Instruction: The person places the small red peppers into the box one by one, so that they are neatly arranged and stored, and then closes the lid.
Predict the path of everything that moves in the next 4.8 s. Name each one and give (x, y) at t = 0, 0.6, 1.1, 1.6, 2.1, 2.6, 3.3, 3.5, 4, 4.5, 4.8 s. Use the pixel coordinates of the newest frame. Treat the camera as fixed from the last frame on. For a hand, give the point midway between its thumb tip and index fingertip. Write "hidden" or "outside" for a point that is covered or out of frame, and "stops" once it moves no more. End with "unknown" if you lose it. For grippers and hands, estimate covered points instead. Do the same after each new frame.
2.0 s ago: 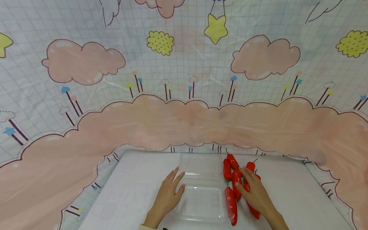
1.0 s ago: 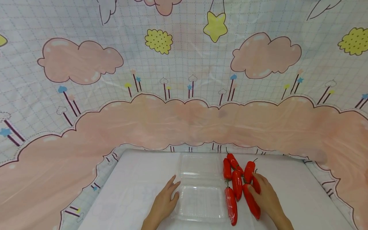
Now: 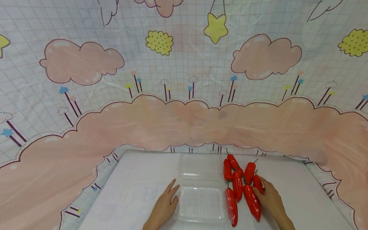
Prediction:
small red pepper: (258, 185) (260, 185) (260, 183) (258, 180) (251, 179) (241, 178) (231, 178) (227, 179) (219, 181) (212, 186) (207, 191)
right hand: (252, 183) (256, 185) (257, 182) (252, 179) (246, 179) (237, 177) (226, 177) (223, 177) (216, 181) (207, 185) (201, 191)

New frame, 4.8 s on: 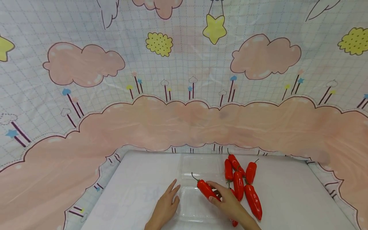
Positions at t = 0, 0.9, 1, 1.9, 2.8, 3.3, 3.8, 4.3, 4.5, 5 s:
small red pepper: (207, 191) (202, 200) (202, 202) (202, 211) stops
right hand: (202, 191) (197, 202) (197, 203) (197, 210) (200, 197) (205, 192) (213, 188) (222, 187) (226, 185) (233, 184)

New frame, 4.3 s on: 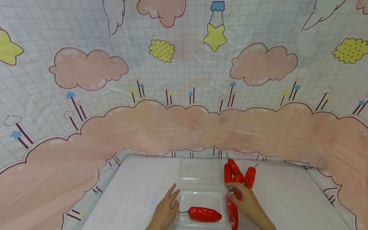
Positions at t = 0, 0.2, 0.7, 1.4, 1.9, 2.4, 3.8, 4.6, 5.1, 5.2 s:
small red pepper: (253, 206) (253, 206) (253, 206) (253, 206) (253, 206) (252, 206) (255, 201) (250, 196) (244, 193) (242, 193)
right hand: (222, 190) (226, 189) (232, 188) (241, 190) (244, 194) (247, 197) (249, 192) (244, 186) (237, 184) (236, 183)

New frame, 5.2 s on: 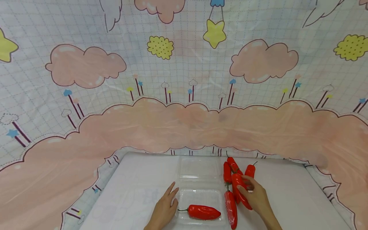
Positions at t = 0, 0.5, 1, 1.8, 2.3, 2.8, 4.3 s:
small red pepper: (241, 192) (234, 191) (228, 190) (220, 190) (215, 191) (212, 192) (204, 198)
right hand: (235, 181) (227, 181) (222, 181) (214, 182) (208, 185) (205, 187) (195, 197)

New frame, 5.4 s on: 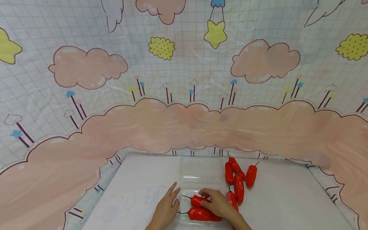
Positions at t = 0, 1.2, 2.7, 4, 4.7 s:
right hand: (195, 199) (202, 191) (219, 190) (227, 192) (226, 196)

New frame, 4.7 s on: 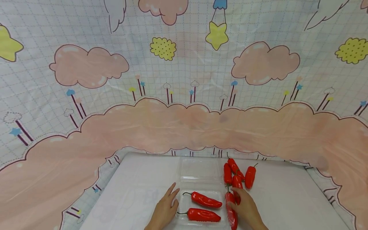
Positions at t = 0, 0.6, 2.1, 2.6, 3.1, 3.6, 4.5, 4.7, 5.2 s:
small red pepper: (231, 210) (232, 210) (241, 202) (242, 199) (241, 196) (240, 194) (233, 193) (232, 193) (228, 193)
right hand: (225, 197) (224, 200) (234, 190) (235, 188) (235, 185) (233, 183) (227, 182) (226, 183) (221, 183)

